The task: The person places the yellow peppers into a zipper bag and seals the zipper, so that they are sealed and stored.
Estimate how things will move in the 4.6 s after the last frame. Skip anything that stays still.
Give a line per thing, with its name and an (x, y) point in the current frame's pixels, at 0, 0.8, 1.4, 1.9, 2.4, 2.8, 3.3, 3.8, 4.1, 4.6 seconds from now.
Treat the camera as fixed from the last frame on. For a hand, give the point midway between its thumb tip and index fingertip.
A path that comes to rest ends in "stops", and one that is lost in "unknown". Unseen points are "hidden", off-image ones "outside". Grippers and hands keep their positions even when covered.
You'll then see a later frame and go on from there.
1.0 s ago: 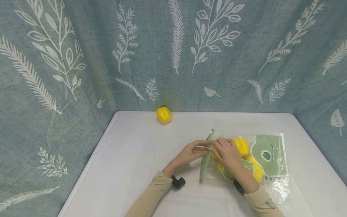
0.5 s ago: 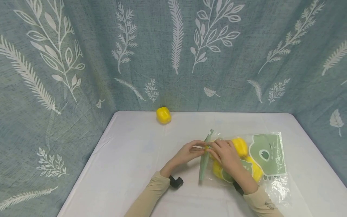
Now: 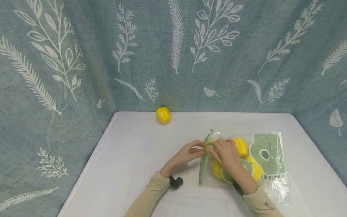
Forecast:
left hand: (197, 147) (196, 146) (189, 141) (179, 135) (169, 129) (163, 125) (158, 119) (159, 116) (159, 114) (159, 113)

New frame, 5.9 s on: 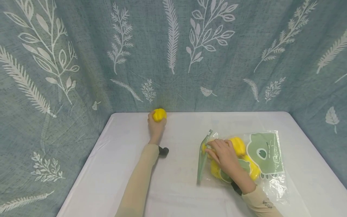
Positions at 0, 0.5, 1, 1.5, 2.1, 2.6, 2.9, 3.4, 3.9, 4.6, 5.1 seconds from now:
yellow bell pepper: (159, 115) (161, 117) (166, 117) (169, 121) (172, 127) (177, 133) (180, 137) (186, 145) (192, 150) (195, 152) (197, 154)
left hand: (154, 115) (154, 116) (158, 116) (160, 120) (163, 125) (168, 132) (171, 136) (178, 143) (183, 148) (187, 151) (189, 153)

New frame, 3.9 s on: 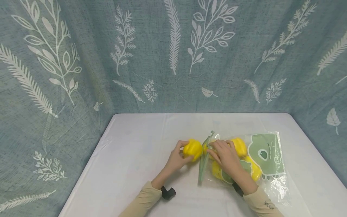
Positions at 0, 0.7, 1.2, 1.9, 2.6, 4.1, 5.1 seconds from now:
yellow bell pepper: (193, 150) (197, 152) (198, 154) (202, 155) (203, 156) (209, 161) (213, 164)
left hand: (184, 148) (188, 151) (191, 153) (194, 155) (195, 155) (194, 157) (197, 157)

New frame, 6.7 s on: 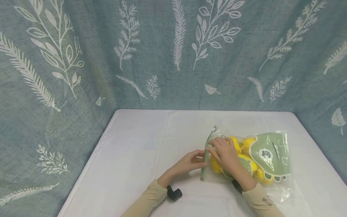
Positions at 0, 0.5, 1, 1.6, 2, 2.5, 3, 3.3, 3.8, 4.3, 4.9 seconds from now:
left hand: (200, 157) (198, 161) (196, 164) (195, 168) (195, 169) (196, 167) (196, 166) (196, 166) (197, 168) (201, 170) (205, 172)
right hand: (199, 145) (199, 144) (200, 143) (203, 138) (207, 134) (209, 129) (209, 127) (209, 127) (208, 124) (208, 123) (205, 122)

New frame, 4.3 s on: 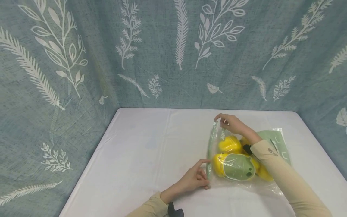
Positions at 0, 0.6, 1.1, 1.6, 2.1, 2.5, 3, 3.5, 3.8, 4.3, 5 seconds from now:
left hand: (202, 169) (206, 171) (205, 170) (204, 165) (203, 159) (203, 156) (204, 148) (204, 144) (204, 140) (203, 133) (204, 128)

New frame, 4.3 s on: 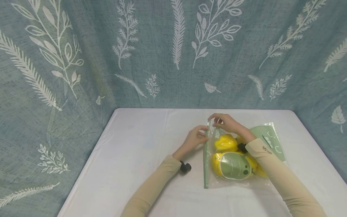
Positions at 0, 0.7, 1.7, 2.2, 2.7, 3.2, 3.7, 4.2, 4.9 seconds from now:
left hand: (201, 133) (202, 127) (201, 127) (202, 130) (202, 134) (202, 138) (201, 141) (201, 144) (201, 149)

